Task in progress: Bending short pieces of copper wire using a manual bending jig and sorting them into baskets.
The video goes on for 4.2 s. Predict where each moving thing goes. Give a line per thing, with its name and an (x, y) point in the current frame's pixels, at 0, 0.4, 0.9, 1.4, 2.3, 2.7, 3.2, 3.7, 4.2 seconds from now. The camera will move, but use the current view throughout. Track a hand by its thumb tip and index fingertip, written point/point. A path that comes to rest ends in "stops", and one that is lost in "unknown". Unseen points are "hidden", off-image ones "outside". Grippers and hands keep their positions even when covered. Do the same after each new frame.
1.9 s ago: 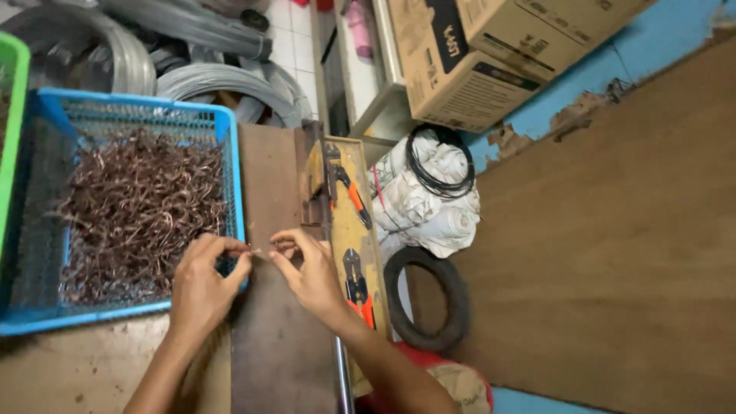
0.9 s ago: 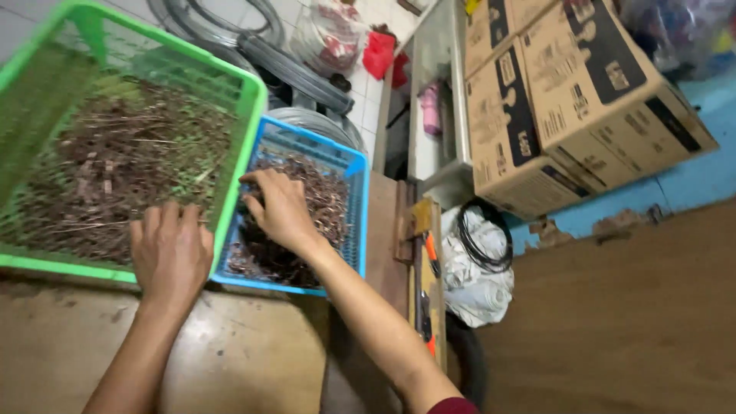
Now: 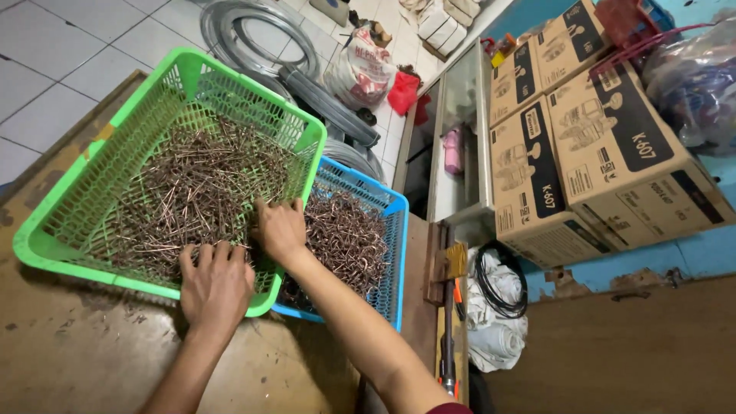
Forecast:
long steel bending jig lever: (449, 339) (449, 339) (449, 339) (449, 339) (449, 339) (459, 370) (491, 367) (488, 367) (467, 369)
short copper wire piece: hidden hidden (273, 218) (355, 258) (445, 292) (439, 290) (443, 284) (448, 280) (447, 276)
left hand: (242, 265)/(238, 257) (242, 262)/(239, 258) (253, 262)/(250, 248) (350, 272)/(352, 266) (430, 298)/(429, 296) (431, 289)/(424, 286) (435, 283)/(429, 279) (440, 276)/(437, 273) (443, 272)/(437, 269)
right hand: (253, 234)/(259, 211) (262, 224)/(250, 220) (282, 214)/(280, 202) (358, 252)/(361, 244) (457, 335)/(458, 328) (460, 391)/(449, 379) (488, 387)/(494, 404) (485, 387)/(494, 408) (464, 394)/(469, 407)

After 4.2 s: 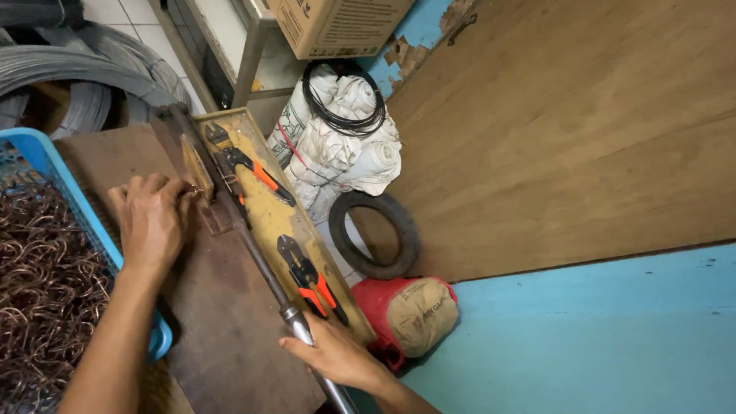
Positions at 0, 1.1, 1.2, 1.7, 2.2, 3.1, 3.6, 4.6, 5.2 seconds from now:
long steel bending jig lever: (282, 297) (282, 299) (284, 301) (300, 307) (298, 303) (282, 290) (288, 287) (278, 285) (281, 278)
short copper wire piece: (207, 190) (200, 192) (199, 193) (194, 187) (195, 190) (203, 203) (217, 218) hidden hidden
left hand: (193, 192)/(186, 190) (194, 187)/(192, 182) (194, 186)/(190, 182) (188, 186)/(182, 186) (187, 184)/(184, 184) (191, 198)/(188, 198) (204, 218)/(203, 217) outside outside
right hand: (282, 339)/(300, 341) (296, 358)/(310, 333) (296, 359)/(311, 331) (318, 380)/(338, 355) (320, 374)/(337, 353) (268, 314)/(281, 318) (274, 312)/(293, 317) (267, 309)/(281, 318) (275, 312)/(292, 318)

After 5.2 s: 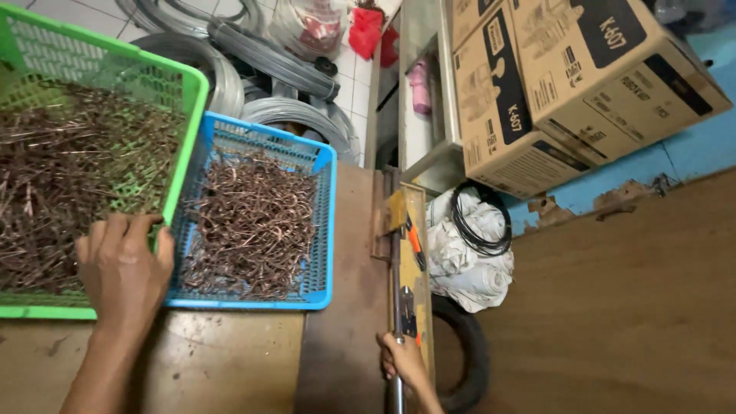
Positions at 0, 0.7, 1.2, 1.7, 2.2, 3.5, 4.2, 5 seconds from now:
short copper wire piece: hidden hidden hidden hidden hidden (221, 236) (349, 273) (393, 281)
left hand: (158, 233)/(152, 219) (126, 242)/(119, 223) (131, 252)/(133, 235) (119, 239)/(115, 223) (126, 252)/(126, 238) (222, 251)/(217, 230) (349, 277)/(349, 267) (379, 288)/(377, 277)
right hand: (379, 336)/(392, 349) (191, 232)/(202, 189) (143, 236)/(132, 219) (143, 249)/(146, 220) (154, 251)/(154, 237) (230, 237)/(231, 232) (345, 281)/(345, 277) (406, 277)/(402, 274)

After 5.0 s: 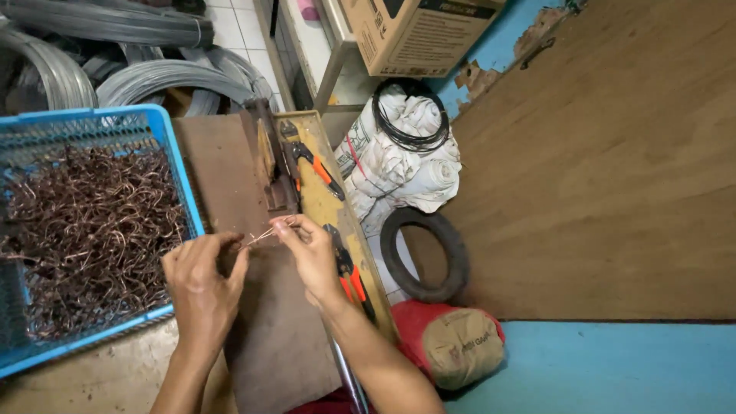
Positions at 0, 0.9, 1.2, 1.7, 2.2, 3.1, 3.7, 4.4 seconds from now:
long steel bending jig lever: (322, 301) (316, 279) (316, 278) (317, 268) (317, 258) (315, 261) (313, 259) (312, 273)
short copper wire piece: (262, 236) (262, 209) (262, 201) (262, 193) (279, 178) (280, 170) (281, 168) (272, 175)
left hand: (247, 250)/(236, 240) (239, 218)/(234, 221) (240, 208)/(236, 211) (241, 200)/(237, 201) (266, 182)/(263, 172) (265, 173)/(264, 169) (265, 172)/(262, 168) (258, 168)/(262, 160)
right hand: (276, 225)/(273, 222) (295, 261)/(294, 272) (289, 278)/(299, 284) (300, 271)/(319, 283) (299, 268)/(317, 278) (298, 270)/(313, 281) (300, 271)/(305, 282) (297, 275)/(314, 296)

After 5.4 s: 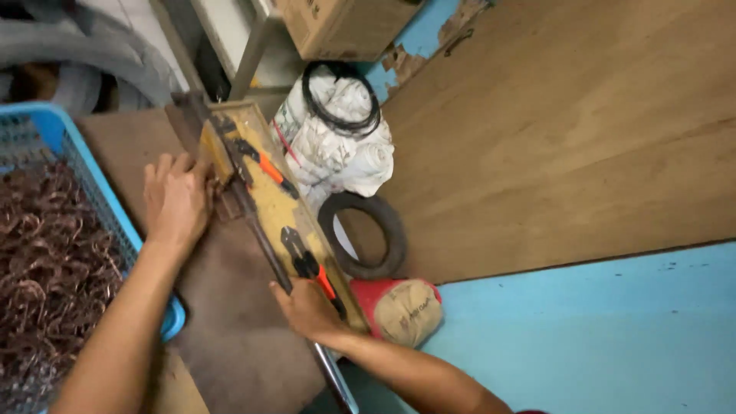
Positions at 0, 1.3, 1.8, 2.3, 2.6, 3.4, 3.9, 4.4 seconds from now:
long steel bending jig lever: (287, 287) (303, 276) (292, 291) (279, 302) stops
short copper wire piece: (219, 184) (243, 217) (174, 251) (163, 283) (114, 315) hidden hidden hidden
left hand: (210, 181)/(211, 166) (233, 220)/(226, 221) (159, 271)/(151, 271) (148, 303)/(143, 302) (105, 341)/(95, 337) outside outside outside
right hand: (271, 284)/(286, 305) (285, 281)/(298, 299) (273, 289)/(284, 308) (238, 289)/(237, 253) (132, 301)/(123, 296) outside outside outside

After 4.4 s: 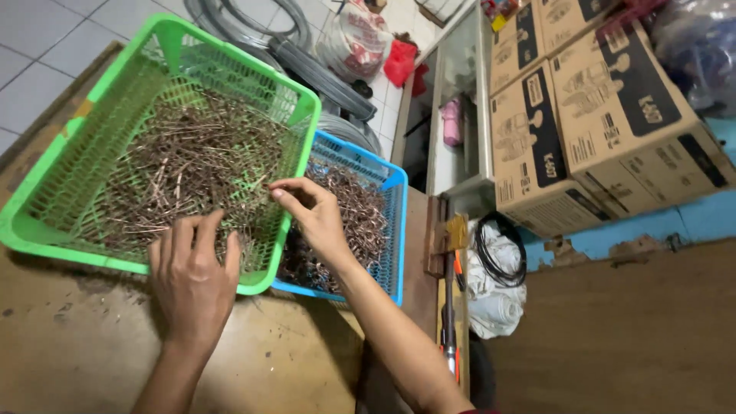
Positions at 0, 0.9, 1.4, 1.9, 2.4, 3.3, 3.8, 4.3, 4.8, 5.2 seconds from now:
long steel bending jig lever: (449, 322) (449, 322) (463, 346) (475, 344) (491, 336) (470, 338) (463, 341) (462, 339) (446, 340) (448, 338)
short copper wire piece: (262, 191) (357, 242) (430, 266) (438, 263) (450, 259) (448, 250) stops
left hand: (229, 235)/(220, 214) (346, 247)/(351, 243) (424, 266)/(423, 263) (430, 255)/(426, 253) (442, 253)/(438, 253) (439, 246)/(436, 245) (439, 246)/(437, 245) (445, 243)/(438, 240) (442, 239)/(449, 241) (446, 241)/(450, 229)
right hand: (275, 192)/(270, 187) (368, 240)/(364, 232) (458, 334)/(475, 324) (474, 348)/(473, 362) (485, 347)/(490, 359) (468, 347)/(467, 355) (461, 349)/(462, 349) (449, 345)/(458, 363) (440, 348)/(439, 353) (439, 344)/(442, 359)

